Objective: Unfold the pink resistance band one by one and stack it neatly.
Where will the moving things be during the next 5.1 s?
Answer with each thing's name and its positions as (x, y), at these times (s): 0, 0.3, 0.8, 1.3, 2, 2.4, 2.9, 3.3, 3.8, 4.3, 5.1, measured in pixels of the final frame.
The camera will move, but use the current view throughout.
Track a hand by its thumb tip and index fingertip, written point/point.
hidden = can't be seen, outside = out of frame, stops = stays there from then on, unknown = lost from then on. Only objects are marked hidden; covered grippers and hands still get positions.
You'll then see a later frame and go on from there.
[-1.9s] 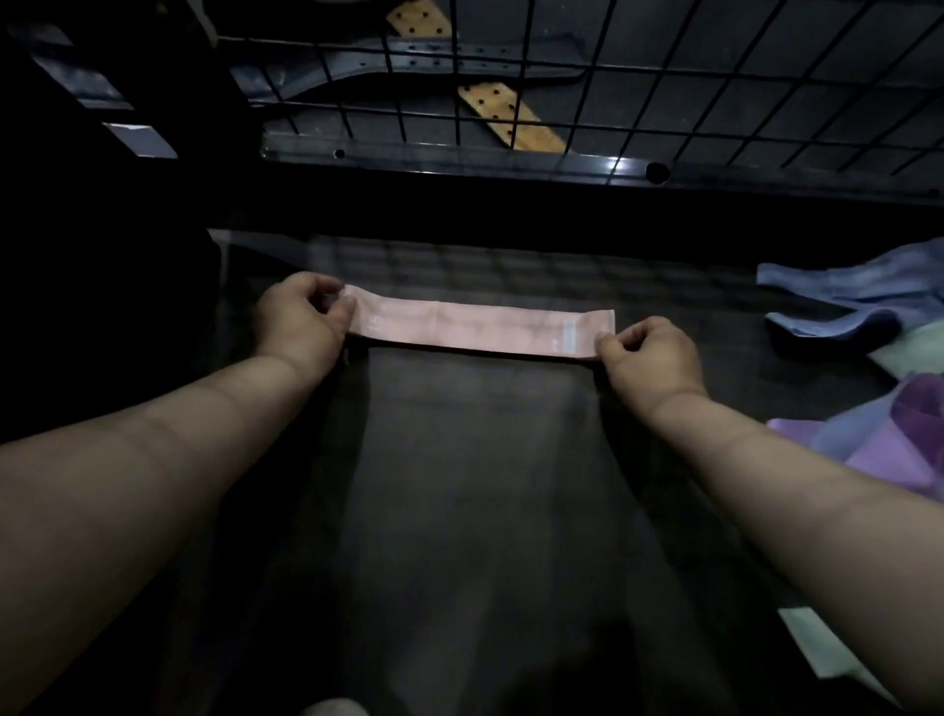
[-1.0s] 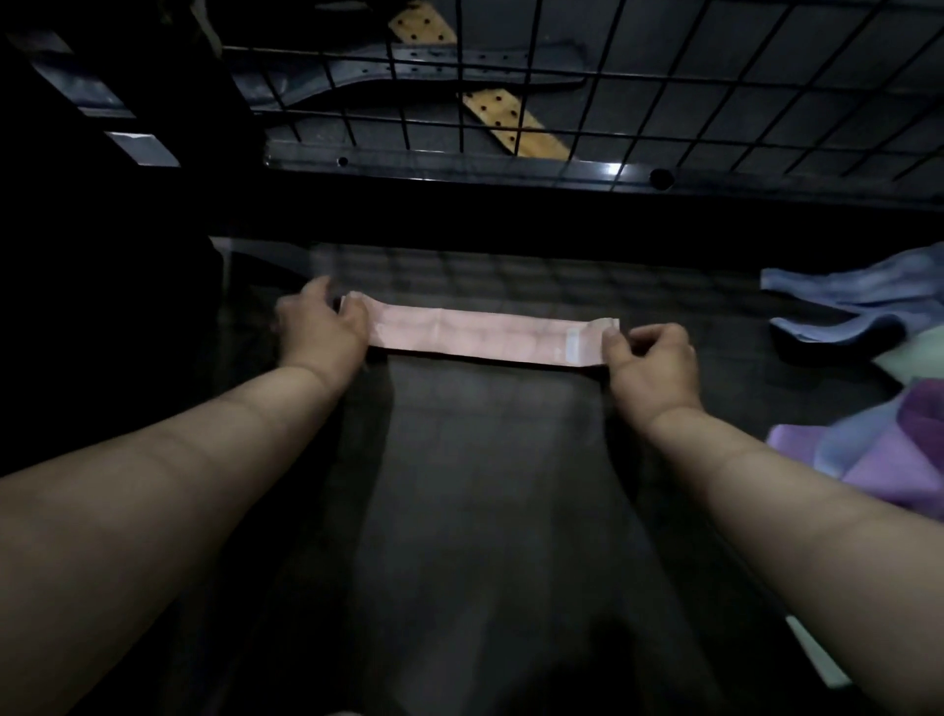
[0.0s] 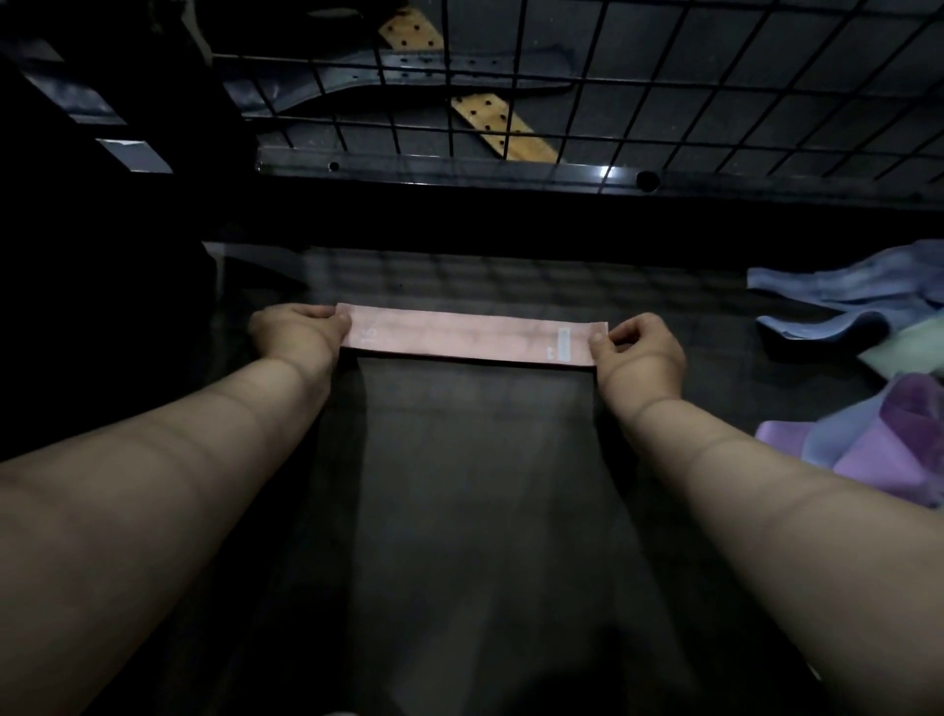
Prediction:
bunch of green, purple and blue bands: (888, 387) (888, 387) (888, 387) outside outside (939, 467) (897, 440) (934, 468) (912, 481) outside outside
left hand: (349, 309)/(341, 304) (346, 303)/(344, 309) (455, 312)/(390, 251) outside/(904, 420) (940, 612)/(930, 453) (874, 437)/(867, 413) (837, 413)/(828, 406) (924, 570)/(921, 558) (853, 586)/(851, 450) (791, 535)/(785, 486) outside
right hand: (602, 327)/(612, 340) (603, 325)/(610, 341) (721, 426)/(743, 361) outside outside outside outside outside outside/(937, 427) outside outside

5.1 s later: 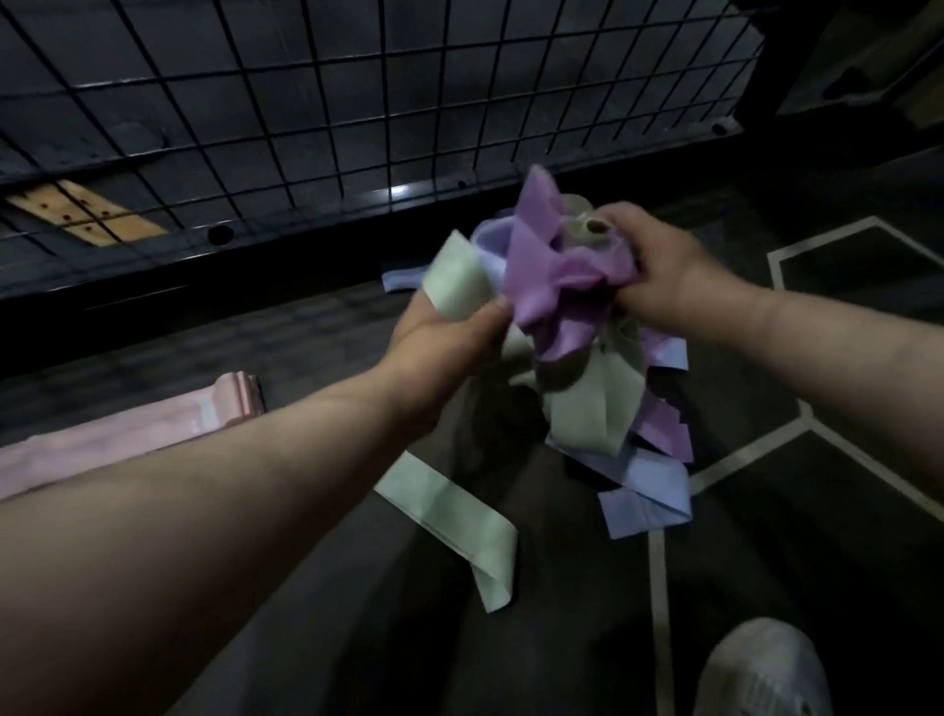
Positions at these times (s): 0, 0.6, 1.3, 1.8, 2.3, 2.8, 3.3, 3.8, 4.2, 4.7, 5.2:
stack of pink resistance bands: (103, 440) (103, 440) (103, 440) (103, 440) (90, 447) (106, 443) (86, 455) (67, 458) (82, 476) (89, 495) (71, 502)
bunch of green, purple and blue bands: (568, 310) (544, 349) (534, 337) (319, 343) stops
left hand: (513, 304)/(488, 288) (452, 433)/(446, 451) (488, 408)/(513, 363) (55, 482)/(79, 443) outside outside outside outside outside outside outside
right hand: (591, 289)/(578, 224) (485, 584)/(462, 463) (576, 337)/(582, 292) (298, 459)/(314, 428) (211, 384)/(287, 368) (238, 376)/(286, 374) (230, 391)/(248, 387) (223, 400)/(220, 384) (242, 415)/(234, 394) (254, 448)/(254, 441) (145, 525)/(133, 422)

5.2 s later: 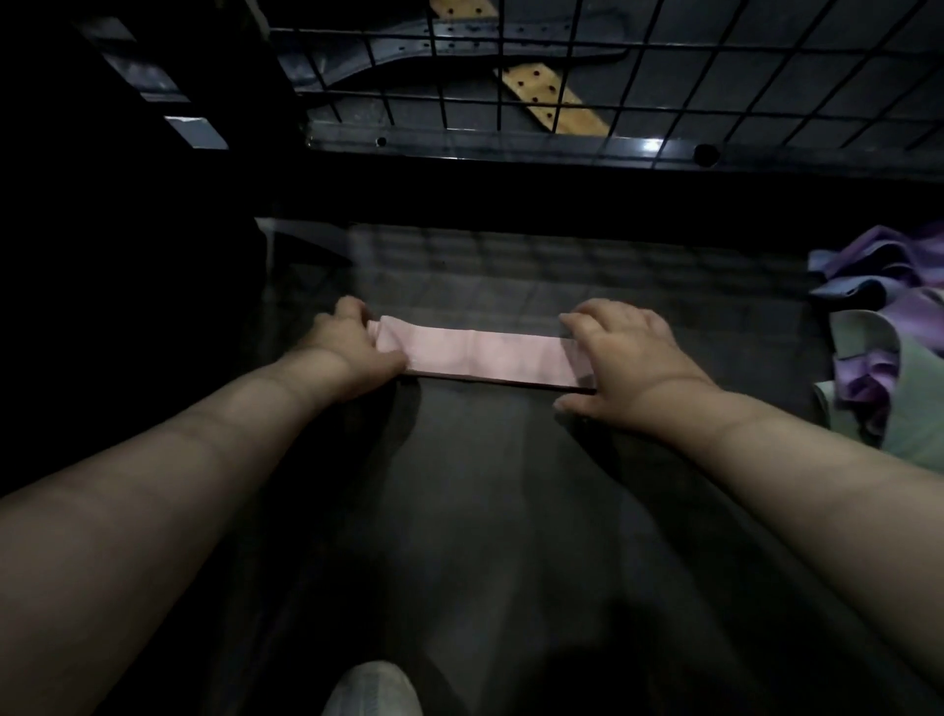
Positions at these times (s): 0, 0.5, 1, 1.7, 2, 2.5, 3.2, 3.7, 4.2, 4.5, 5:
stack of pink resistance bands: (504, 356) (510, 359) (520, 357) (516, 360) (515, 358) (515, 359) (480, 354) (490, 354) (503, 357) (507, 356) (496, 355)
left hand: (402, 356)/(363, 318) (470, 375)/(476, 319) (337, 355)/(339, 344) (375, 340)/(374, 351) (383, 343)/(375, 348) (388, 335)/(370, 346) (407, 365)/(383, 294) (401, 385)/(411, 312) (379, 325)/(371, 326) (381, 326)/(361, 325) (398, 352)/(388, 348)
right hand: (552, 403)/(561, 309) (547, 387)/(549, 344) (450, 405)/(451, 369) (435, 409)/(438, 373) (432, 408)/(437, 370) (435, 409)/(437, 371) (488, 375)/(485, 339) (502, 377)/(505, 323) (630, 350)/(650, 358) (615, 351)/(641, 331) (512, 371)/(489, 358)

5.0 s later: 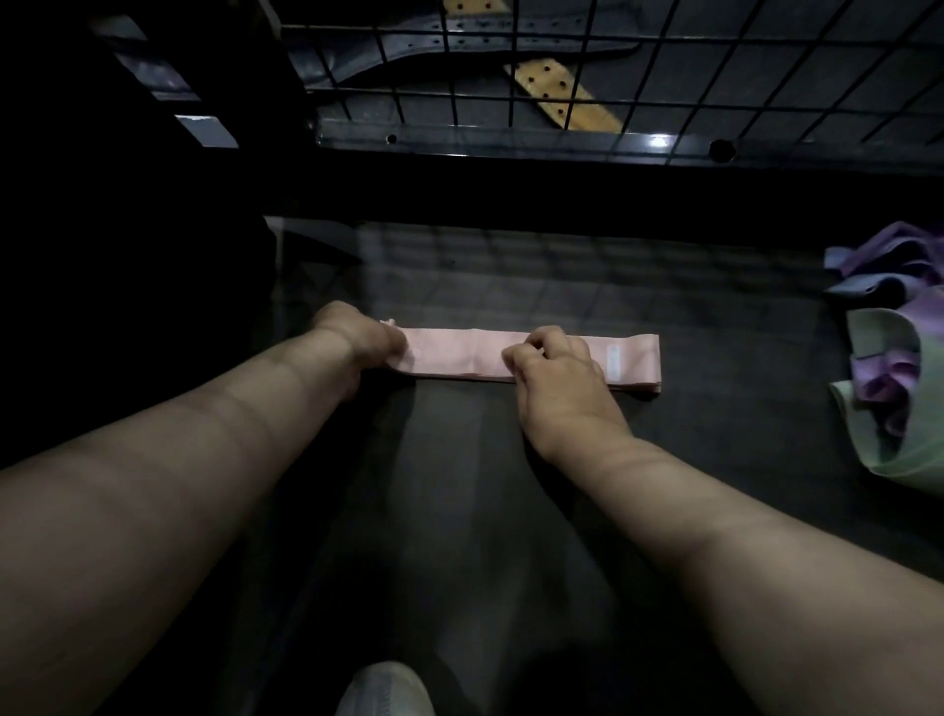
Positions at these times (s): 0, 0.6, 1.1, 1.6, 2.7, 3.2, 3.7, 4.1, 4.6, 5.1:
stack of pink resistance bands: (509, 354) (505, 353) (508, 354) (597, 368) (604, 365) (620, 359) (590, 356) (594, 356) (589, 357) (588, 362)
left hand: (410, 351)/(399, 347) (408, 334)/(400, 335) (435, 308)/(429, 305) (631, 335)/(591, 331) (615, 340)/(604, 352) (598, 346)/(621, 349) (565, 384)/(572, 316) (564, 379)/(568, 327) (545, 384)/(555, 326) (555, 346)/(557, 336)
right hand: (525, 370)/(502, 357) (521, 367)/(510, 355) (530, 366)/(519, 355) (631, 371)/(631, 366) (637, 344)/(642, 365) (615, 362)/(649, 371) (647, 357)/(656, 372) (652, 359)/(667, 365) (655, 358)/(672, 363) (646, 361)/(664, 350)

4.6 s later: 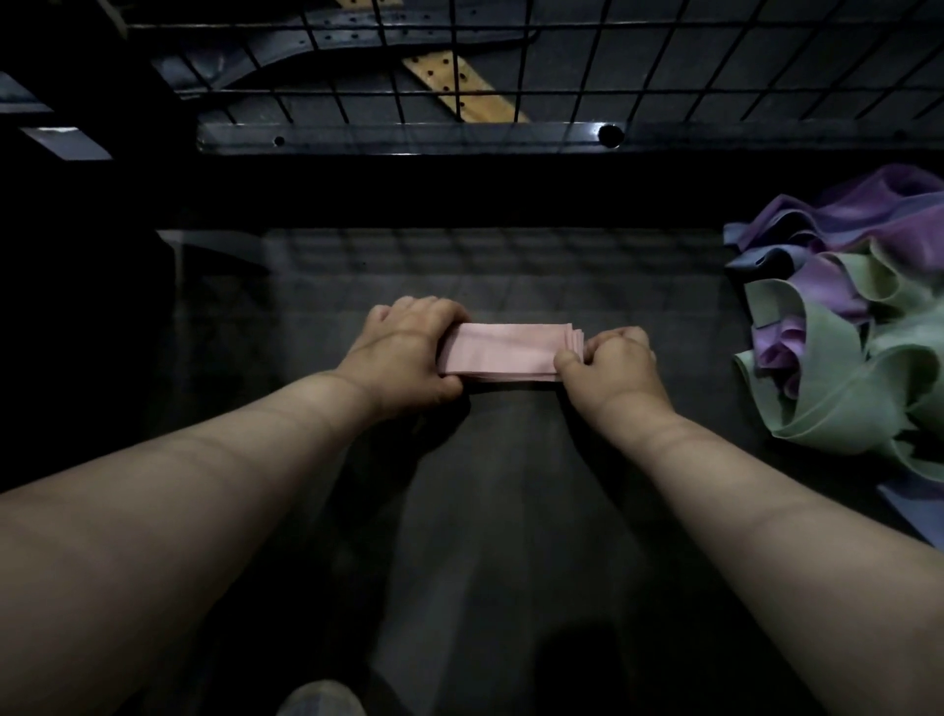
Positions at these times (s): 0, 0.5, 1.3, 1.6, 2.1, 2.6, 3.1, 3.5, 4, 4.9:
stack of pink resistance bands: (506, 350) (504, 355) (505, 365) (498, 379) (332, 316) (311, 311) (311, 311) (310, 309) (318, 308) (319, 311)
left hand: (459, 381)/(467, 322) (464, 342)/(468, 332) (454, 385)/(457, 362) (443, 411)/(447, 389) (283, 322)/(286, 313) (277, 306)/(255, 277) (287, 339)/(281, 274) (296, 338)/(280, 265) (312, 334)/(292, 264) (627, 398)/(605, 333)
right hand: (566, 345)/(587, 348) (559, 349)/(578, 336) (550, 377)/(551, 335) (558, 398)/(553, 371) (382, 323)/(396, 317) (354, 307)/(375, 276) (362, 331)/(357, 287) (351, 347)/(353, 260) (352, 332)/(362, 263) (704, 401)/(708, 367)

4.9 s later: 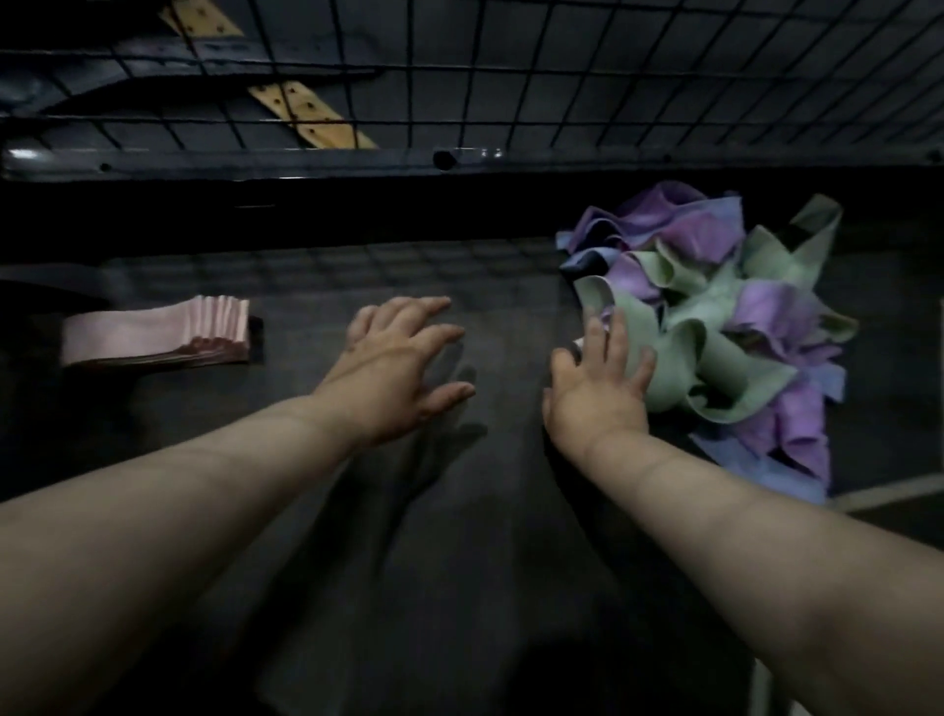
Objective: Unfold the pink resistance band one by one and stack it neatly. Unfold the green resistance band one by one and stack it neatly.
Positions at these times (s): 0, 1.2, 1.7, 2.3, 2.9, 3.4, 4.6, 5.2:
green resistance band: (637, 337) (670, 310) (610, 292) (650, 245) hidden hidden hidden (393, 488)
left hand: (474, 386)/(459, 332) (571, 295)/(585, 290) (587, 326)/(580, 305) (504, 162)/(496, 116) unknown
right hand: (553, 384)/(556, 354) (640, 250)/(614, 259) (655, 262)/(617, 243) (779, 301)/(757, 325) unknown

